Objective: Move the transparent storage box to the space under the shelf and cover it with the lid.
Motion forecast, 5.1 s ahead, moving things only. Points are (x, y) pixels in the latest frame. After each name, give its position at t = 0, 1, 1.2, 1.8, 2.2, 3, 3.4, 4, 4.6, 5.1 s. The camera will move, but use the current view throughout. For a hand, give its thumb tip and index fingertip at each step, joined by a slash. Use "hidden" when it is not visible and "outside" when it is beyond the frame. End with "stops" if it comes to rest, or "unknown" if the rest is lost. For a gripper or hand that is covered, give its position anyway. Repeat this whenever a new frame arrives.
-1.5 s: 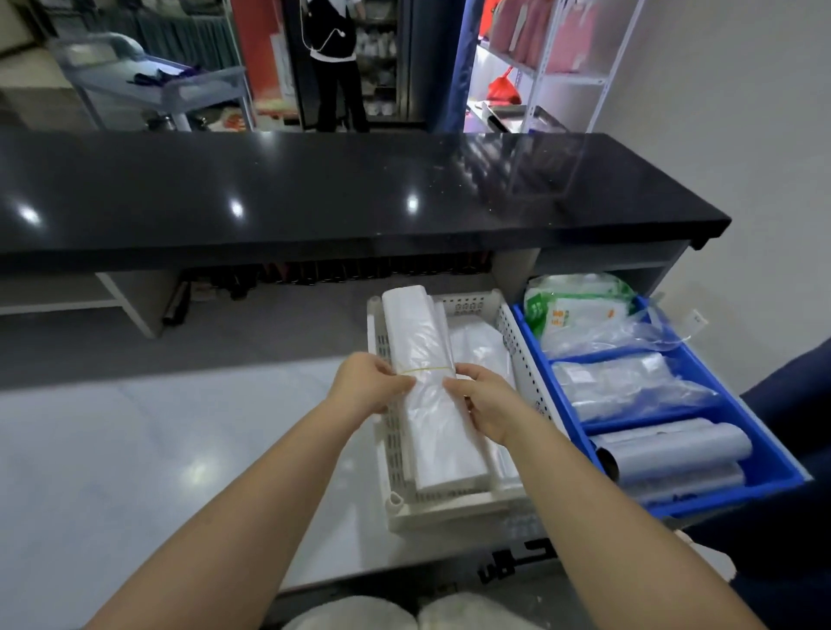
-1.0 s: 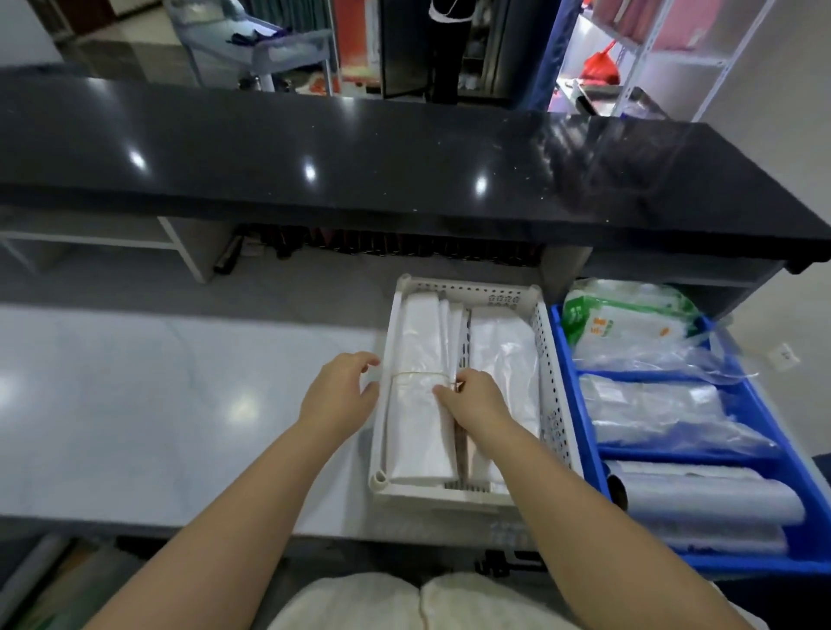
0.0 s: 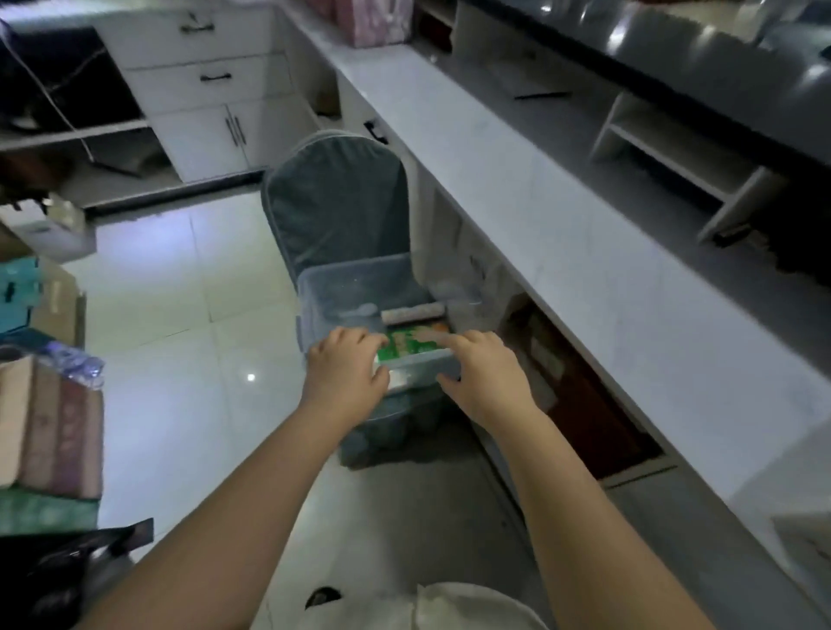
transparent storage box: (377, 331) (377, 331) (377, 331) (377, 331) (391, 325) (348, 466) outside hidden hidden hidden
left hand: (387, 364)/(386, 340) (344, 247)/(357, 236) (368, 229)/(381, 223) (334, 260)/(354, 261) (332, 277)/(351, 263) (312, 337)/(338, 352) (243, 569)/(358, 629) outside unknown
right hand: (438, 372)/(438, 336) (363, 253)/(376, 237) (380, 248)/(395, 237) (329, 297)/(359, 293) (340, 359)/(368, 379) (190, 501)/(188, 563) outside unknown

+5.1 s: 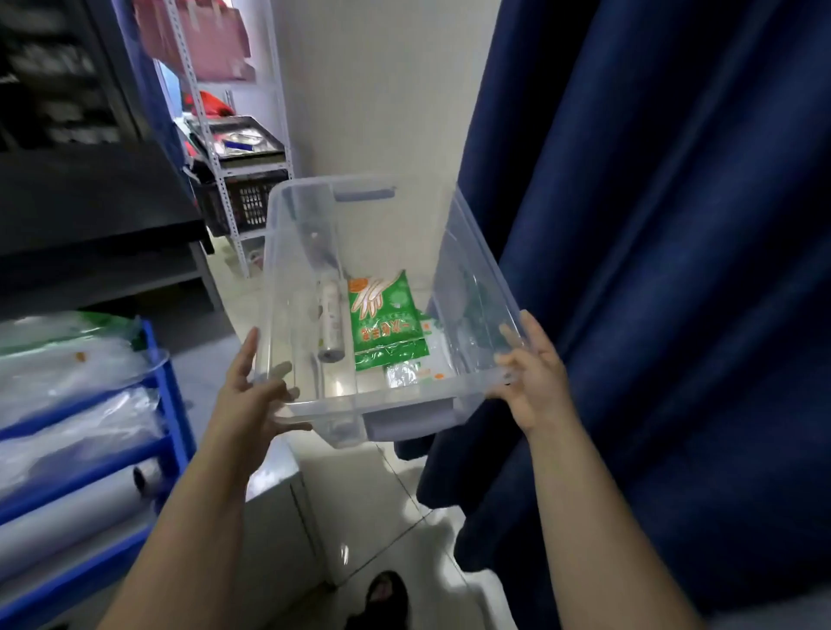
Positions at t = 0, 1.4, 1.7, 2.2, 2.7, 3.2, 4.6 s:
transparent storage box: (383, 312) (267, 170) (218, 148) (136, 131) (62, 118) (75, 118) (160, 159)
left hand: (292, 383)/(264, 328) (245, 176)/(219, 167) (194, 156)/(170, 143) (119, 127)/(92, 117) (33, 111)/(10, 99) (22, 97)/(13, 84) (117, 122)/(133, 119)
right hand: (500, 363)/(518, 315) (324, 157)/(318, 138) (271, 135)/(269, 122) (190, 113)/(187, 105) (114, 107)/(114, 96) (93, 101)/(103, 104) (126, 140)/(143, 144)

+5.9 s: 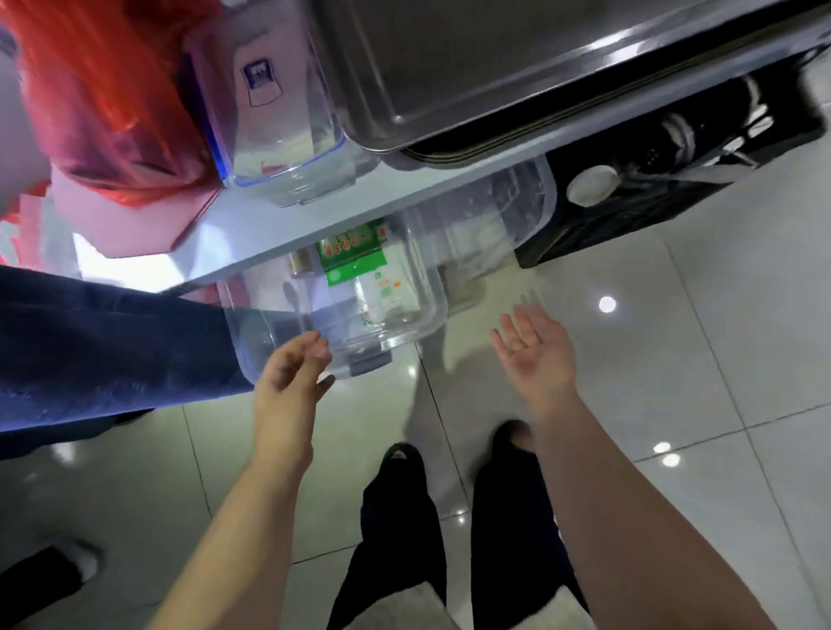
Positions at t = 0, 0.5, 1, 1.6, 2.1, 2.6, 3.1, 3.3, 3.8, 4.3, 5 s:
transparent box lid: (487, 218) (487, 218) (482, 208) (471, 251) (469, 273) (425, 310) (334, 315) (323, 310) (325, 308) (320, 305) (309, 302)
left hand: (323, 353)/(320, 337) (506, 204)/(493, 186) (538, 218)/(511, 204) (467, 322)/(476, 258) (403, 349)/(404, 293) (342, 398)/(336, 331) (262, 401)/(260, 367) (253, 414)/(238, 387) (274, 391)/(257, 374) (258, 386)/(255, 377) (332, 388)/(304, 346)
right hand: (530, 317)/(523, 306) (492, 267)/(475, 273) (463, 271)/(472, 267) (501, 313)/(504, 300) (524, 349)/(533, 328) (514, 404)/(527, 372) (446, 348)/(478, 307) (430, 327)/(462, 296) (439, 327)/(460, 295) (420, 316)/(443, 289) (357, 385)/(341, 327)

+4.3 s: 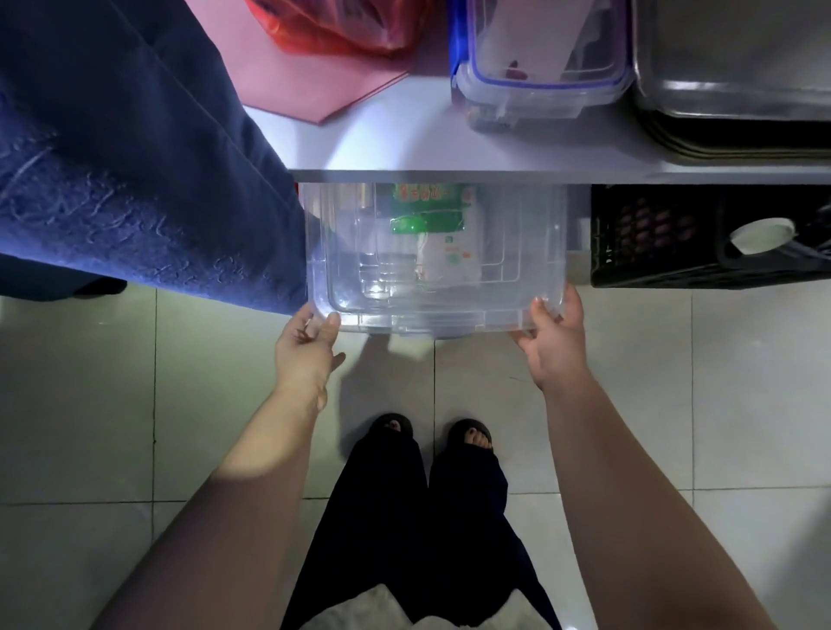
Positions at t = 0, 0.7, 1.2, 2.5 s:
transparent storage box: (435, 257) (435, 257) (435, 257) (433, 232)
transparent box lid: (436, 253) (432, 247) (435, 245) (435, 231)
left hand: (334, 318)/(325, 306) (419, 348)/(410, 293) (402, 312)/(415, 286) (412, 304)/(410, 276)
right hand: (532, 303)/(559, 284) (439, 353)/(452, 286) (464, 321)/(456, 284) (448, 300)/(454, 275)

